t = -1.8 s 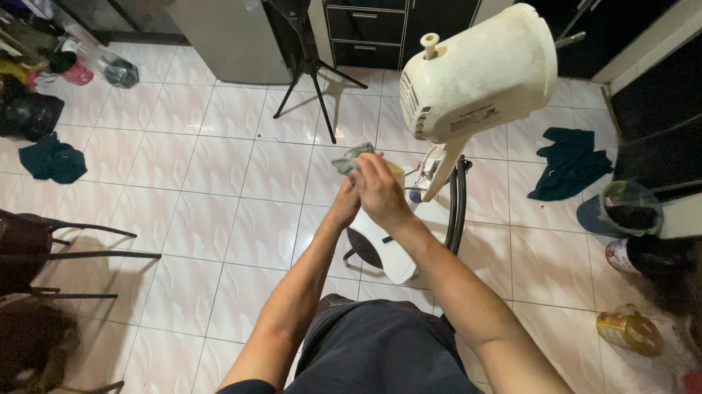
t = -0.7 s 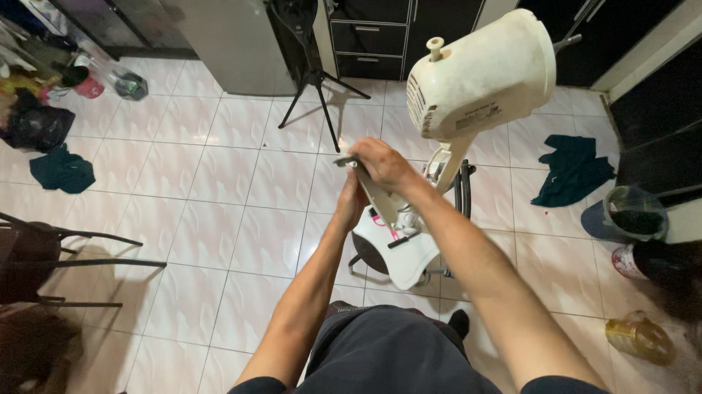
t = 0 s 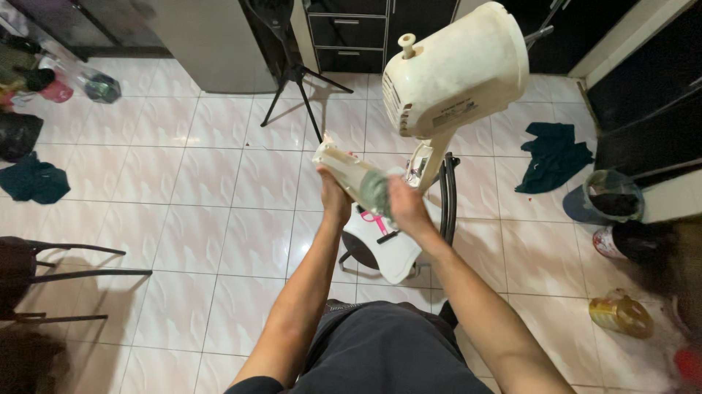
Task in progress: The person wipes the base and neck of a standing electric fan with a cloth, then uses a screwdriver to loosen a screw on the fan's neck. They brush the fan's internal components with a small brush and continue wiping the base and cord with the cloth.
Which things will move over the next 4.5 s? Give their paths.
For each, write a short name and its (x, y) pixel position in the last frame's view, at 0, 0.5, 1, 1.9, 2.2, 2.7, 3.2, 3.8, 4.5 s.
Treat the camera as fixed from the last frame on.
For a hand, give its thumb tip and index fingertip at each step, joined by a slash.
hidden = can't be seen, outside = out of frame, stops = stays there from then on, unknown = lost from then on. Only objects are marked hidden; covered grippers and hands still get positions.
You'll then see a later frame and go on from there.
light green cloth: (375, 190) (423, 171) (352, 171) (370, 177) (392, 208) (348, 179) (390, 267) (347, 237) (359, 173)
cream plastic fan neck cover: (344, 171) (356, 171) (352, 163) (367, 164) (350, 181) (355, 172) (350, 205) (362, 200) (342, 214)
left hand: (316, 167)/(347, 153) (345, 171)/(339, 151) (322, 173)/(327, 147) (333, 154)/(339, 145) (318, 174)/(327, 173) (316, 186)/(319, 181) (318, 215)/(328, 208) (341, 233)/(340, 239) (337, 230)/(333, 237)
right hand: (391, 182)/(384, 185) (446, 170)/(446, 154) (364, 187)/(357, 173) (370, 195)/(361, 184) (407, 206)/(402, 195) (348, 194)/(335, 183) (413, 246)/(400, 241) (349, 262)/(344, 250) (356, 192)/(354, 184)

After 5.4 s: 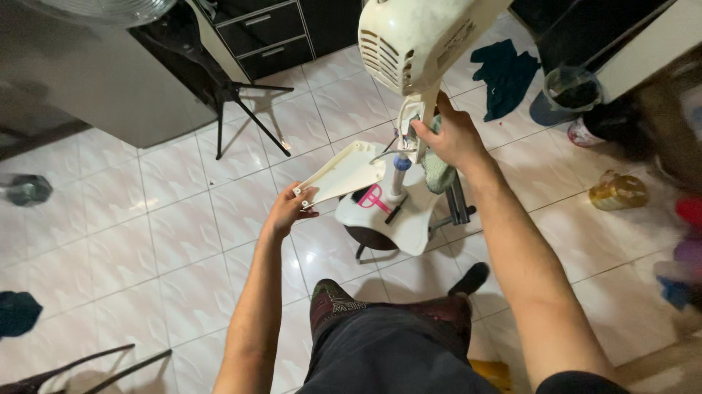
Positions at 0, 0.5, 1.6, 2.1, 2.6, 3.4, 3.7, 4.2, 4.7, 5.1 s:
light green cloth: (437, 166) (434, 148) (401, 208) (366, 190) (334, 173) (348, 189) (345, 200) (369, 230) (359, 152) (359, 173)
cream plastic fan neck cover: (342, 174) (348, 183) (365, 172) (358, 170) (358, 170) (352, 155) (349, 170) (360, 180) (347, 198) (354, 191)
cream standing electric fan: (417, 107) (414, 91) stops
left hand: (313, 189)/(315, 191) (323, 206)/(328, 200) (335, 195)/(340, 186) (338, 199)/(335, 193) (337, 197)/(336, 185) (324, 203)/(317, 193) (324, 199)/(328, 192) (324, 211)/(332, 199) (333, 217)/(337, 205) (335, 218)/(338, 210)
right hand: (413, 123)/(428, 87) (433, 106)/(444, 88) (431, 186)/(421, 181) (382, 162)/(366, 152) (378, 167)/(357, 161) (382, 176)/(378, 163) (351, 182)/(354, 162) (380, 214)/(376, 204) (350, 183)/(349, 163) (368, 190)/(365, 179)

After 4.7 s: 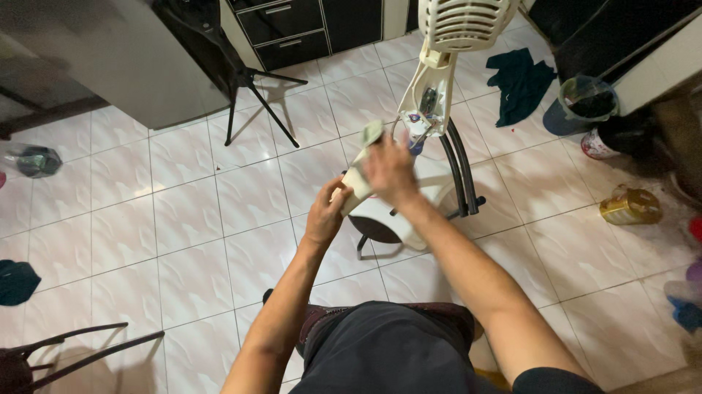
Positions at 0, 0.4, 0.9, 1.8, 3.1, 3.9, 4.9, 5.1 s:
light green cloth: (373, 136) (371, 158) (354, 186) (360, 204) (362, 175) (383, 208) (460, 196) (466, 197)
cream plastic fan neck cover: (358, 183) (363, 174) (386, 158) (375, 167) (377, 160) (371, 190) (380, 169) (380, 167)
left hand: (342, 201)/(347, 189) (344, 202)/(348, 194) (335, 207)/(341, 201) (331, 192)/(336, 185) (331, 199)/(341, 195) (353, 218)/(355, 212) (354, 188)/(354, 188) (354, 189)/(355, 191)
right hand: (362, 167)/(363, 147) (379, 176)/(378, 165) (369, 206)/(367, 183) (377, 199)/(375, 199) (352, 204)/(345, 199) (387, 198)/(382, 190) (486, 174)/(480, 171) (482, 176)/(490, 172)

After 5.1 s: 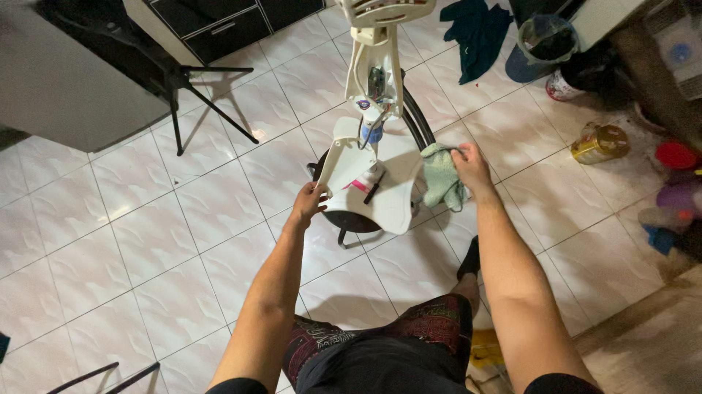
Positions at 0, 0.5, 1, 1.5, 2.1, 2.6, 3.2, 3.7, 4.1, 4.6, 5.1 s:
light green cloth: (441, 176) (440, 154) stops
cream plastic fan neck cover: (346, 164) (344, 156) (365, 125) stops
black-handled screwdriver: (372, 192) (372, 192) (372, 192) (379, 180) (365, 193) (353, 159) (355, 148) (356, 137) (357, 138) (365, 130) (358, 133)
cream standing electric fan: (375, 60) (375, 60) (375, 60) (375, 60) (375, 60) (375, 60) (375, 60) (375, 60) (385, 57) (394, 61) (397, 58)
left hand: (324, 184)/(326, 185) (327, 170)/(325, 166) (368, 204)/(363, 197) (375, 193)/(369, 186) (363, 221)/(354, 213) (336, 154)/(339, 150) (361, 168)/(351, 149) (357, 156)/(346, 150) (353, 155)/(342, 155) (354, 156)/(363, 130) (347, 143)/(342, 147)
right hand: (454, 149)/(461, 144) (393, 176)/(394, 156) (387, 182)/(391, 165) (394, 200)/(395, 189) (366, 203)/(360, 191) (351, 154)/(349, 154) (357, 144)/(353, 145) (434, 50)/(412, 50) (412, 61)/(387, 72) (417, 67)/(393, 69) (420, 67)/(395, 66)

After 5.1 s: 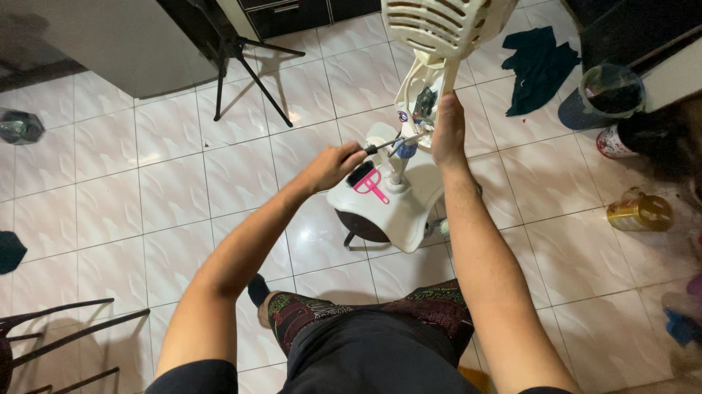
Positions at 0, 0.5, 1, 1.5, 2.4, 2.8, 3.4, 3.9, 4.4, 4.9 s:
left hand: (363, 154)/(359, 157) (355, 167)/(362, 158) (349, 146)/(365, 165) (353, 162)/(355, 151) (354, 149)/(349, 153) (353, 142)/(353, 166) (353, 148)/(349, 171) (364, 166)/(362, 156) (364, 161)/(367, 165) (357, 148)/(349, 149)
right hand: (449, 98)/(427, 90) (449, 96)/(426, 88) (448, 97)/(425, 84) (434, 130)/(442, 97) (437, 135)/(442, 105) (399, 146)/(403, 148) (408, 142)/(411, 145) stops

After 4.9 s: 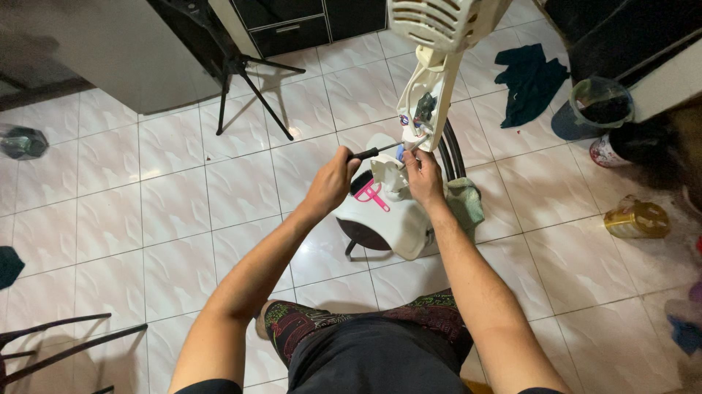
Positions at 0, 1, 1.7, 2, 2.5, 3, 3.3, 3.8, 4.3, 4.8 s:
left hand: (357, 160)/(349, 161) (357, 167)/(352, 165) (361, 183)/(370, 171) (357, 168)/(354, 160) (361, 173)/(357, 161) (352, 158)/(355, 162) (359, 173)/(349, 168) (357, 171)/(350, 163) (351, 161)/(351, 171) (351, 155)/(356, 181)

